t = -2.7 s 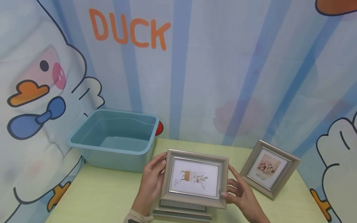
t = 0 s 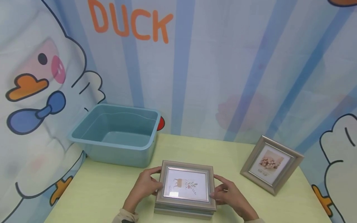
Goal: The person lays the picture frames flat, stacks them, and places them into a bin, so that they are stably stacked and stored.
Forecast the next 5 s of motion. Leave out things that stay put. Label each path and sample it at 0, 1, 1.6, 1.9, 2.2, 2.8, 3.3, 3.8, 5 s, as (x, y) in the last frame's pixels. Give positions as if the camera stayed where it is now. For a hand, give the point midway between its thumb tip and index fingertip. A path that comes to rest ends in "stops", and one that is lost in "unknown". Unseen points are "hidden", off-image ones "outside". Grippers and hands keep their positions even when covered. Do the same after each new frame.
left hand: (163, 171) (163, 170) (183, 158) (204, 156) (221, 149) (239, 151) (248, 152) (247, 158) (249, 151)
right hand: (209, 178) (210, 179) (233, 176) (251, 172) (273, 168) (288, 159) (286, 154) (285, 156) (291, 153)

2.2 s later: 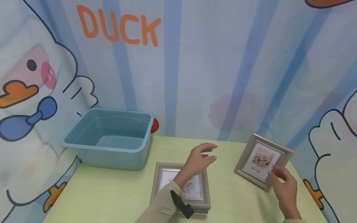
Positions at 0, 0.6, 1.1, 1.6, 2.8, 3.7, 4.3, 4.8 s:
silver picture frame with pink bouquet photo: (263, 161) (263, 161) (262, 161) (262, 161) (265, 156) (240, 152) (233, 147) (227, 146)
left hand: (213, 148) (231, 149) (240, 150) (240, 156) (241, 149) (214, 145) (196, 144) (196, 149)
right hand: (265, 164) (279, 155) (277, 151) (276, 152) (281, 149) (258, 147) (251, 149) (245, 151)

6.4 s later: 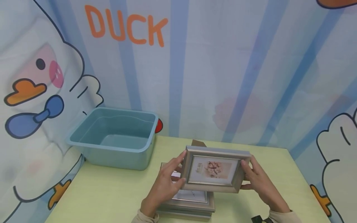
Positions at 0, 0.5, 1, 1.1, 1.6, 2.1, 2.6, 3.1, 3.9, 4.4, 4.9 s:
silver picture frame with pink bouquet photo: (214, 170) (209, 171) (205, 174) (205, 176) (206, 178) (208, 183) (209, 183) (208, 180) (203, 176) (198, 177) (198, 180)
left hand: (184, 161) (185, 156) (182, 153) (183, 154) (180, 159) (182, 163) (183, 167) (177, 169) (176, 164) (171, 156) (172, 154)
right hand: (235, 152) (231, 155) (225, 163) (226, 164) (226, 169) (229, 174) (233, 175) (232, 175) (227, 170) (227, 167) (226, 169)

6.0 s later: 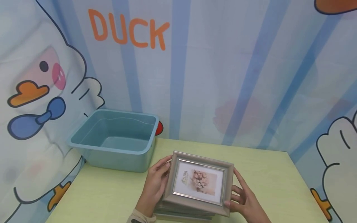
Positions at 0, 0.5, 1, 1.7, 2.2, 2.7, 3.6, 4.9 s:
silver picture frame with pink bouquet photo: (199, 182) (199, 184) (196, 187) (189, 185) (187, 184) stops
left hand: (172, 155) (172, 163) (170, 172) (165, 169) (164, 170) (164, 171) (163, 172) (147, 164)
right hand: (226, 177) (225, 178) (222, 180) (213, 177) (210, 179) (209, 179) (208, 180) (188, 184)

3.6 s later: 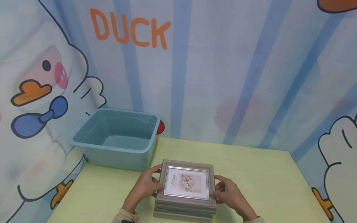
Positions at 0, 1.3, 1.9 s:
left hand: (164, 171) (148, 163) (114, 147)
right hand: (209, 179) (189, 183) (189, 182)

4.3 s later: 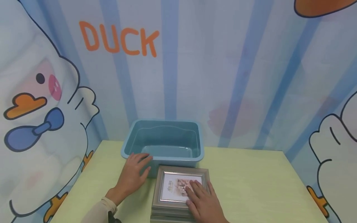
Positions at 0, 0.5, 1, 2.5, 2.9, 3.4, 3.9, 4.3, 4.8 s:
blue plastic bin: (163, 147) (164, 148) (170, 148) (198, 148) stops
left hand: (153, 158) (141, 154) (148, 155) (173, 155) (175, 155) (173, 154) (168, 152) (155, 170) (159, 175)
right hand: (185, 187) (185, 187) (185, 187) (185, 187) (185, 188) (185, 187) (188, 185) (209, 174) (200, 179)

